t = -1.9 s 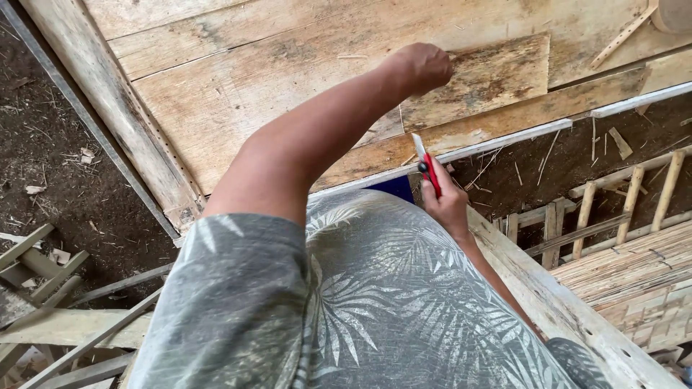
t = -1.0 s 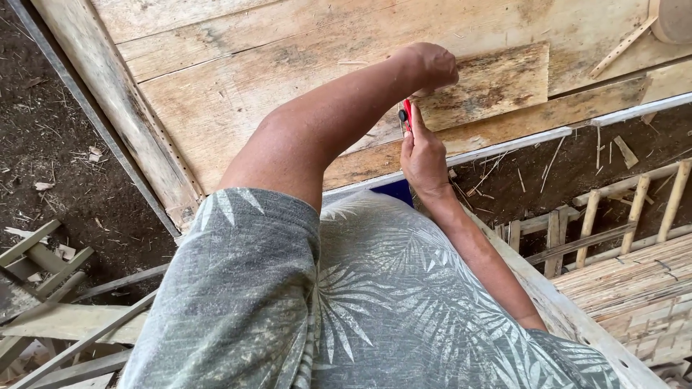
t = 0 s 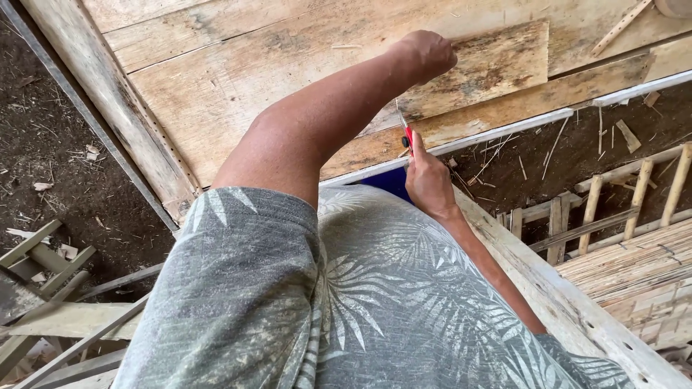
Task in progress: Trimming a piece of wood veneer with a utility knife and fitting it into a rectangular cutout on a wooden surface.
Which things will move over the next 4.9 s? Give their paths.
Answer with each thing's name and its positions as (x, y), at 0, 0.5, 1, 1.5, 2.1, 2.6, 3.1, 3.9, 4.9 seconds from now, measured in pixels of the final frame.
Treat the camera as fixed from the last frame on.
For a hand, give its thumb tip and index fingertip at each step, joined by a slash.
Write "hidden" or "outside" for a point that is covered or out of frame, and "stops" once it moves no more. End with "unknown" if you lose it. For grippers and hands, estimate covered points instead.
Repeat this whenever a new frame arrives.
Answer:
red utility knife: (409, 134) (415, 150) (490, 71) (439, 37) (428, 35) (427, 39) (426, 37) (509, 9) (580, 4)
rectangular dark-speckled veneer piece: (476, 70) (477, 70) (504, 38) (500, 18) (476, 20) (474, 22) (472, 24) (492, 6) outside
left hand: (427, 63)/(422, 64) (428, 67)/(427, 67) (438, 86)/(440, 62) (453, 84)/(436, 62) (450, 88)/(437, 67) (451, 87)/(437, 68) (450, 89)/(438, 68) (450, 82)/(438, 53) (468, 100)/(465, 53)
right hand: (412, 159)/(418, 130) (418, 169)/(421, 142) (497, 87)/(490, 61) (461, 37)/(437, 25) (456, 31)/(427, 28) (456, 35)/(431, 36) (456, 34)/(423, 30) (533, 12)/(508, 0) (574, 25)/(574, 11)

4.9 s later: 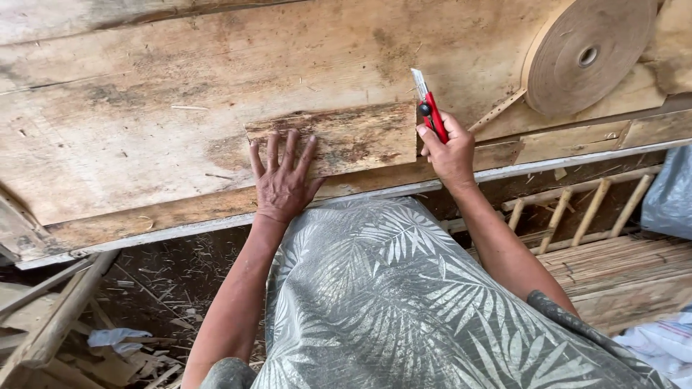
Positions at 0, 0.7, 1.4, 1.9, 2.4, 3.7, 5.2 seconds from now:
red utility knife: (429, 108) (457, 114) (444, 116) (444, 110) (441, 108) (445, 110) (430, 138)
rectangular dark-speckled veneer piece: (333, 142) (296, 93) (245, 176) stops
left hand: (325, 176)/(314, 138) (237, 102)/(234, 75) (366, 101)/(358, 61) (384, 102)/(358, 59) (382, 103)/(357, 63) (382, 106)/(358, 67) (378, 109)/(364, 64)
right hand: (422, 128)/(424, 113) (454, 133)/(462, 109) (461, 125)/(448, 106) (467, 112)/(444, 99) (467, 109)/(441, 98) (482, 110)/(448, 103) (436, 158)/(440, 135)

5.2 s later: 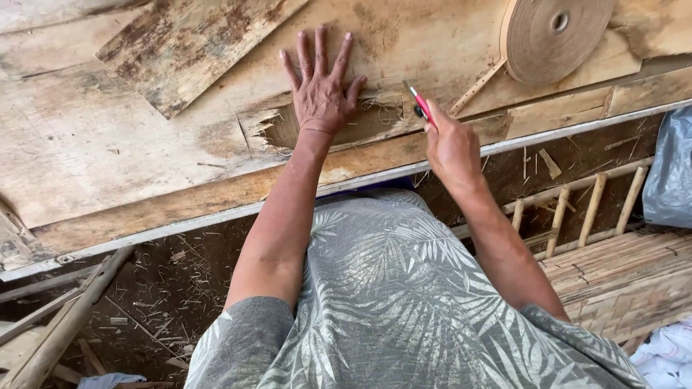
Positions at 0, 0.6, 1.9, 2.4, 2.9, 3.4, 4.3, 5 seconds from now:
red utility knife: (421, 105) (418, 106) (419, 117) (422, 124) (430, 70) (432, 97) (414, 104) (410, 123)
left hand: (366, 77)/(349, 34) (367, 78)/(350, 35) (365, 90)/(352, 58) (378, 92)/(377, 106) (384, 87)/(380, 97) (372, 88)/(368, 84) (376, 64)/(373, 31) (393, 79)/(377, 29)
right hand: (428, 124)/(430, 100) (419, 127)/(426, 97) (418, 137)/(426, 105) (427, 142)/(429, 114) (420, 89)/(430, 78) (432, 118)/(443, 87) (416, 126)/(424, 95) (412, 144)/(422, 113)

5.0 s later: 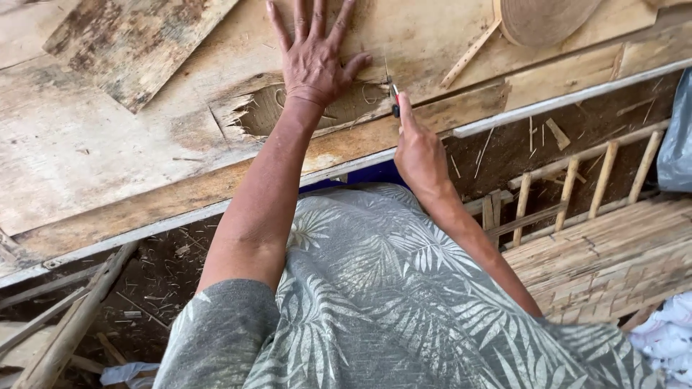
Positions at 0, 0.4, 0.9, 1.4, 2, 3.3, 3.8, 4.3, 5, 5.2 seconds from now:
red utility knife: (396, 102) (402, 90) (396, 79) (392, 79) (405, 102) (404, 25) (396, 27) (395, 38) (383, 66) (380, 76)
jagged pale veneer strip: hidden hidden hidden hidden (357, 71) (326, 72) (315, 78) (323, 80) (315, 100) (313, 101)
left hand: (373, 54)/outside (368, 54)/outside (362, 45)/outside (358, 49)/(349, 7) (369, 79)/(364, 32) (207, 92)/(200, 71) (207, 98)/(203, 78) (208, 99)/(202, 79) (205, 100)/(197, 83) (206, 100)/(197, 84)
right hand: (399, 125)/(408, 90) (405, 110)/(414, 79) (401, 105)/(409, 69) (400, 107)/(405, 72) (404, 121)/(409, 84) (374, 59)/(382, 58) (363, 69)/(374, 69) (371, 76)/(380, 68) (358, 106)/(367, 99) (361, 110)/(370, 103)

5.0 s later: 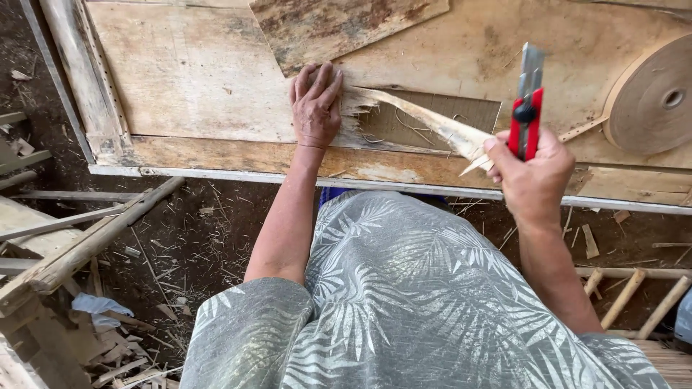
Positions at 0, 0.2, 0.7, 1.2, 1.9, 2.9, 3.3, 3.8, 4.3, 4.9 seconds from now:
red utility knife: (527, 110) (517, 117) (361, 132) (341, 111) (341, 112) (383, 78) (383, 71) (353, 74) (469, 227) (423, 146)
jagged pale veneer strip: (430, 119) (426, 120) (435, 101) (435, 101) (435, 101) (436, 92) (444, 97) (440, 61) (498, 242) hidden
left hand: (337, 86)/(341, 71) (338, 87)/(340, 71) (329, 94)/(330, 72) (332, 93)/(332, 72) (332, 92)/(333, 72) (327, 93)/(331, 77) (328, 95)/(335, 81) (330, 97)/(336, 79) (329, 99)/(336, 79) (333, 112)/(338, 78)
right hand: (488, 134)/(499, 131) (487, 138)/(497, 136) (366, 148)/(373, 117) (344, 133)/(350, 104) (341, 137)/(350, 105) (360, 93)/(370, 88) (362, 86)/(373, 80) (348, 90)/(349, 86) (444, 214)/(454, 211) (430, 156)/(429, 150)

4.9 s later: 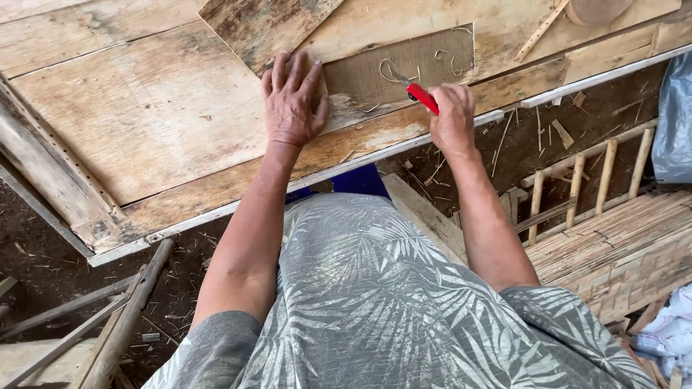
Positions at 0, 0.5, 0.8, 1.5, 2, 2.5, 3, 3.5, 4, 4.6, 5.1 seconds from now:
red utility knife: (419, 95) (453, 59) (505, 65) (500, 95) (490, 91) (490, 95) (498, 94) (492, 93) stops
left hand: (327, 96)/(318, 59) (332, 100)/(318, 60) (331, 102)/(319, 61) (455, 89)/(462, 77) (470, 77)/(464, 74) (464, 78)/(458, 79) (484, 75)/(475, 72) (486, 72)/(478, 72) (475, 75)/(476, 70) stops
right hand: (430, 103)/(427, 97) (452, 75)/(456, 73) (490, 84)/(491, 76) (504, 115)/(509, 87) (491, 114)/(502, 87) (488, 128)/(501, 98) (500, 116)/(510, 90) (492, 119)/(505, 90) (492, 125)/(501, 96) stops

